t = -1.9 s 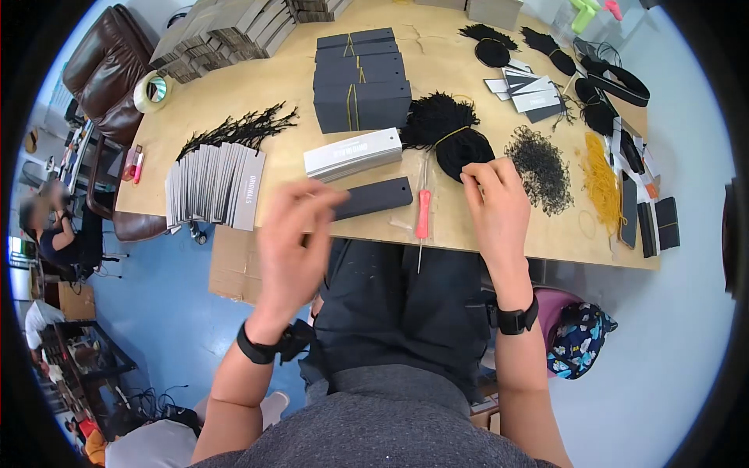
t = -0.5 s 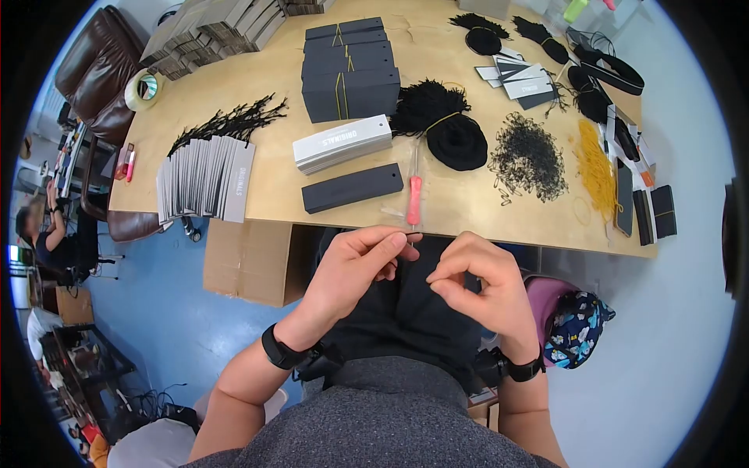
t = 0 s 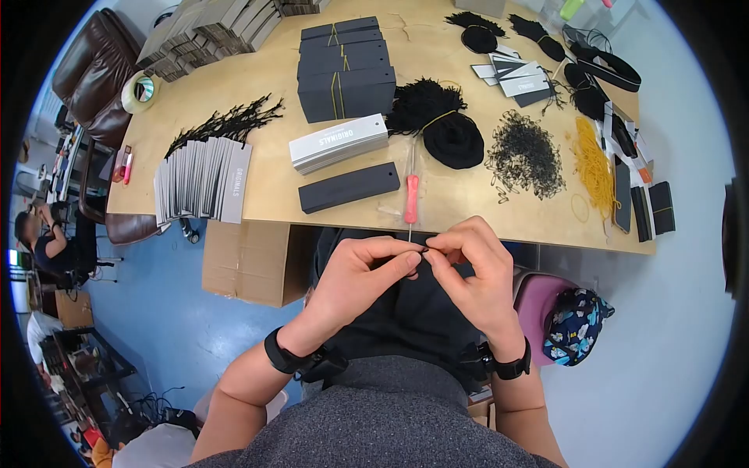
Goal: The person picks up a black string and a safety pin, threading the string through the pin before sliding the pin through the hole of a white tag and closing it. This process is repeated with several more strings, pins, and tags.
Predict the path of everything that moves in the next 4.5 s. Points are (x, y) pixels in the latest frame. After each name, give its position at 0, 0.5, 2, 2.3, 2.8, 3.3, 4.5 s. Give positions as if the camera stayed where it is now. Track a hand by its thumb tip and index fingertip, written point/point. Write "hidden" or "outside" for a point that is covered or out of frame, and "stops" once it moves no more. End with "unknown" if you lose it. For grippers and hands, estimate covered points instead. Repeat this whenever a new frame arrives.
small black safety pin: hidden hidden (505, 194) (446, 233) (423, 249) (422, 250) hidden
left hand: (415, 259)/(424, 251) (418, 264)/(423, 262) (411, 241)/(421, 245) (412, 239)/(421, 242) (410, 244)/(419, 248) (413, 248)/(421, 258) (411, 263)/(414, 254)
right hand: (431, 252)/(434, 241) (434, 261)/(439, 254) (511, 199)/(514, 198) (457, 228)/(448, 242) (430, 241)/(424, 259) (430, 257)/(435, 244) (426, 261)/(436, 253)

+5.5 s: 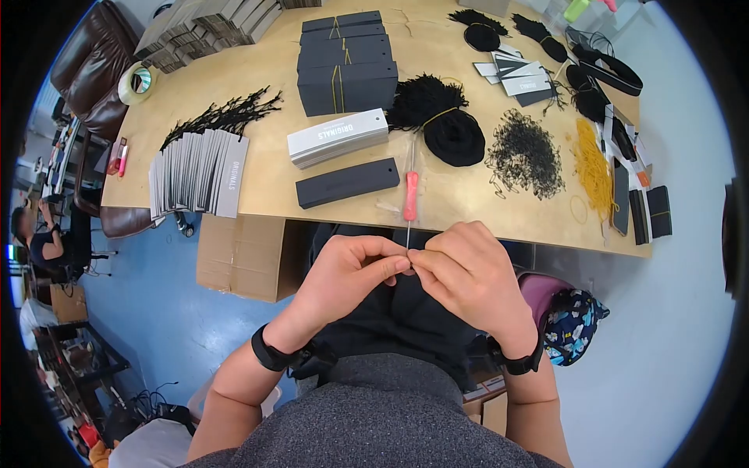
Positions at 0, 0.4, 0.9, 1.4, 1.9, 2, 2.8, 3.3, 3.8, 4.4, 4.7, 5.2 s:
black string: (410, 260) (413, 246) (411, 247) (415, 251) (434, 249) (438, 245) (425, 245) (429, 261) (435, 267) (429, 274) (419, 256) (405, 283)
white printed tag: (337, 132) (337, 132) (337, 132) (337, 132) (337, 132) (337, 132) (358, 124) (364, 173) (366, 185) (388, 257) (389, 252) (380, 277)
black tag: (346, 181) (346, 181) (346, 181) (346, 181) (346, 181) (346, 181) (346, 181) (377, 179) (407, 177) hidden hidden hidden
left hand: (404, 260)/(411, 260) (398, 252)/(401, 246) (401, 250)/(405, 246) (402, 255)/(408, 246) (395, 252)/(406, 243) (387, 251)/(397, 238) (353, 134)/(354, 107) (359, 183)/(359, 157) (368, 199)/(366, 169) (385, 267)/(393, 241) (396, 261)/(402, 238) (385, 285)/(397, 271)
right hand: (422, 267)/(421, 256) (425, 253)/(429, 244) (420, 255)/(427, 244) (420, 259)/(429, 250) (455, 253)/(463, 249) (469, 249)/(477, 245) (430, 251)/(434, 249) (434, 266)/(439, 261) (439, 272)/(444, 268) (433, 280)/(438, 276) (425, 265)/(430, 262) (412, 291)/(412, 281)

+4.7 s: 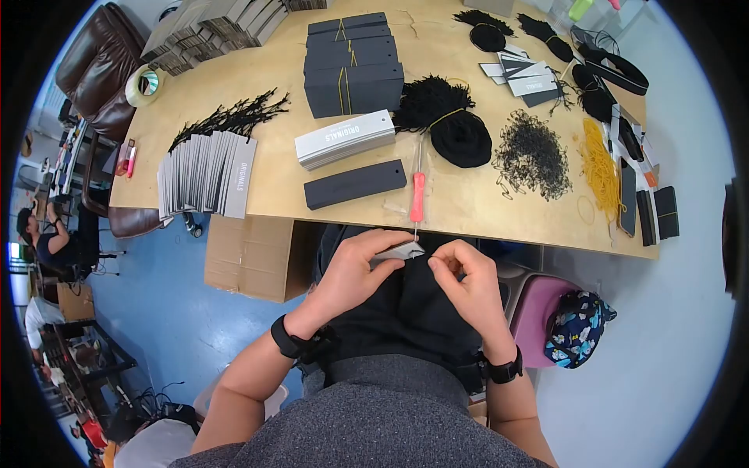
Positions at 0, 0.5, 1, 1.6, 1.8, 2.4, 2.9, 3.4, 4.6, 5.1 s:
black string: (426, 257) (412, 284) (426, 275) (402, 280) (423, 268) (384, 213) (261, 118) hidden hidden hidden
white printed tag: (396, 253) (386, 278) (386, 275) (384, 269) (381, 271) (334, 233) (246, 158) (242, 178) stops
black string: hidden hidden hidden hidden hidden hidden hidden (457, 162) (432, 233) (429, 240)
left hand: (403, 262)/(409, 239) (392, 286)/(404, 272) (390, 282)/(406, 267) (390, 271)/(402, 255) (389, 274)/(401, 253) (321, 233)/(337, 184) (234, 172)/(236, 128) (369, 227)/(386, 204) (404, 235)/(420, 244) (420, 245)/(434, 246)
right hand: (432, 266)/(437, 263) (418, 292)/(418, 282) (445, 261)/(435, 281) (403, 288)/(406, 273) (440, 271)/(440, 267) (489, 248)/(477, 231) (451, 250)/(447, 242) (463, 174)/(465, 168) (450, 238)/(452, 232) (436, 249)/(445, 241)

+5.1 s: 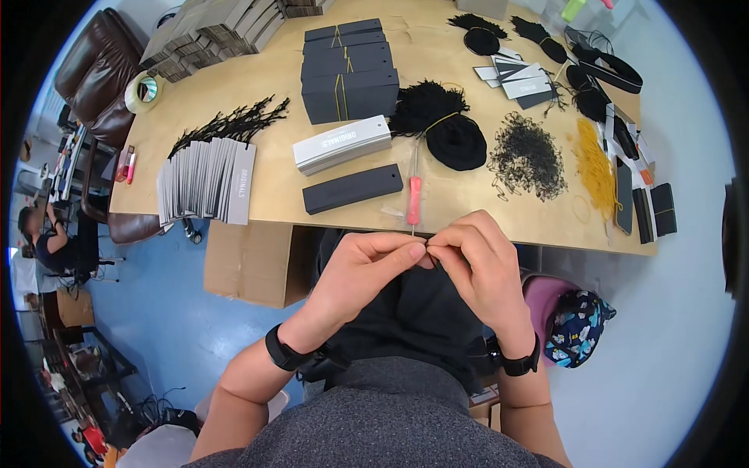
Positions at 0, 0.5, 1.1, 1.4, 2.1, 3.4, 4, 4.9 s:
black string: (426, 242) (431, 262) (426, 252) (425, 246) (423, 248) (423, 251) (422, 250) (414, 259)
small black safety pin: hidden hidden hidden (501, 196) (427, 250) (423, 251) stops
left hand: (417, 247)/(431, 248) (423, 259)/(429, 263) (421, 255)/(423, 253) (418, 249)/(421, 250) (414, 249)/(418, 247) (415, 256)/(419, 242) (413, 248)/(419, 245) (407, 261)/(404, 260)
right hand: (433, 251)/(441, 243) (442, 263)/(440, 238) (499, 210)/(503, 205) (509, 202)/(513, 203) (435, 242)/(427, 257) (430, 259)/(437, 253) (422, 269)/(427, 264) (427, 261)/(425, 251)

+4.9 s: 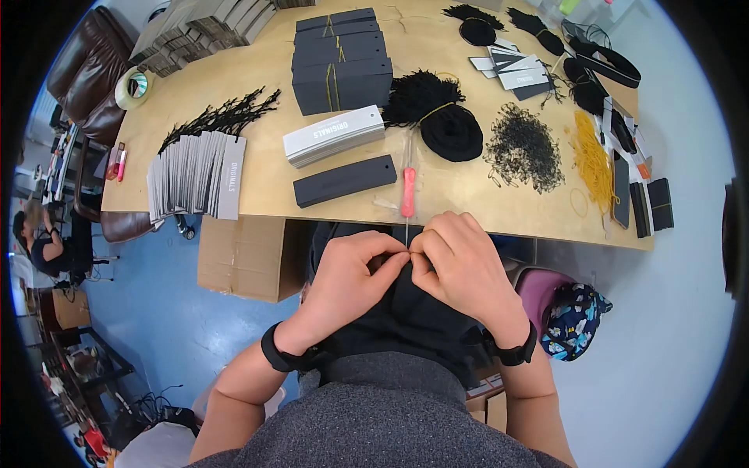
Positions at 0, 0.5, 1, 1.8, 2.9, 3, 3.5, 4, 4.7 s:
black string: (408, 253) (410, 244) (425, 250) (397, 236) (435, 264) (436, 265) (441, 272) (420, 271) (418, 259)
white printed tag: (332, 129) (332, 129) (332, 129) (332, 129) (359, 172) (358, 170) (386, 254) (386, 257) (391, 254)
left hand: (402, 255)/(399, 254) (403, 247)/(404, 244) (404, 254)/(413, 245) (406, 238)/(412, 221) (356, 183)/(354, 159) (356, 183)/(353, 160) (379, 268)/(384, 240) (384, 268)/(389, 246) (395, 262)/(401, 246)
right hand: (422, 255)/(420, 245) (419, 255)/(425, 247) (435, 255)/(443, 247) (424, 245)/(423, 217) (438, 266)/(441, 264) unknown

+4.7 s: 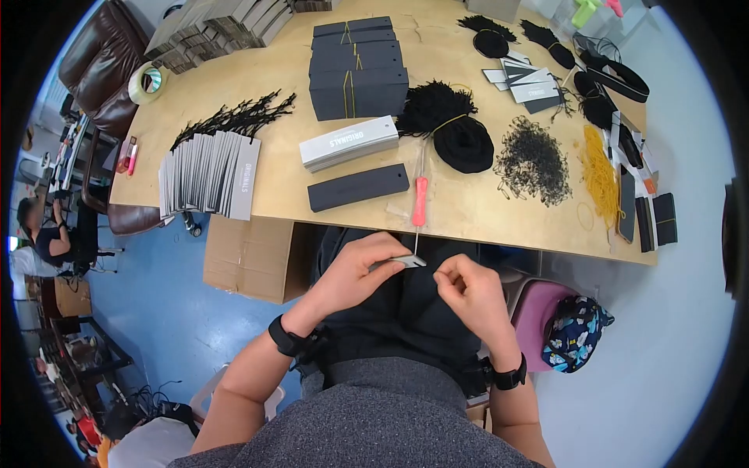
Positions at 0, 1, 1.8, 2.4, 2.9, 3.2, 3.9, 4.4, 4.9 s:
black string: (426, 267) (429, 281) (404, 282) (439, 278) (258, 102) hidden hidden hidden hidden
white printed tag: (400, 261) (390, 282) (387, 267) (368, 296) (249, 157) (255, 161) (247, 182) stops
black string: hidden hidden hidden hidden hidden hidden hidden (460, 162) (458, 186)
left hand: (403, 269)/(411, 254) (395, 288)/(407, 275) (396, 270)/(405, 254) (368, 294)/(401, 271) (239, 151)/(240, 118) (245, 169)/(242, 133) (422, 240)/(439, 225) (432, 240)/(445, 225) (427, 214)/(447, 219)
right hand: (437, 279)/(445, 274) (452, 262)/(449, 287) (402, 292)/(407, 277) (482, 263)/(487, 259) (455, 278)/(457, 258) (472, 191)/(477, 182) (464, 177)/(467, 172) (465, 173)/(469, 168) (452, 209)/(460, 206)

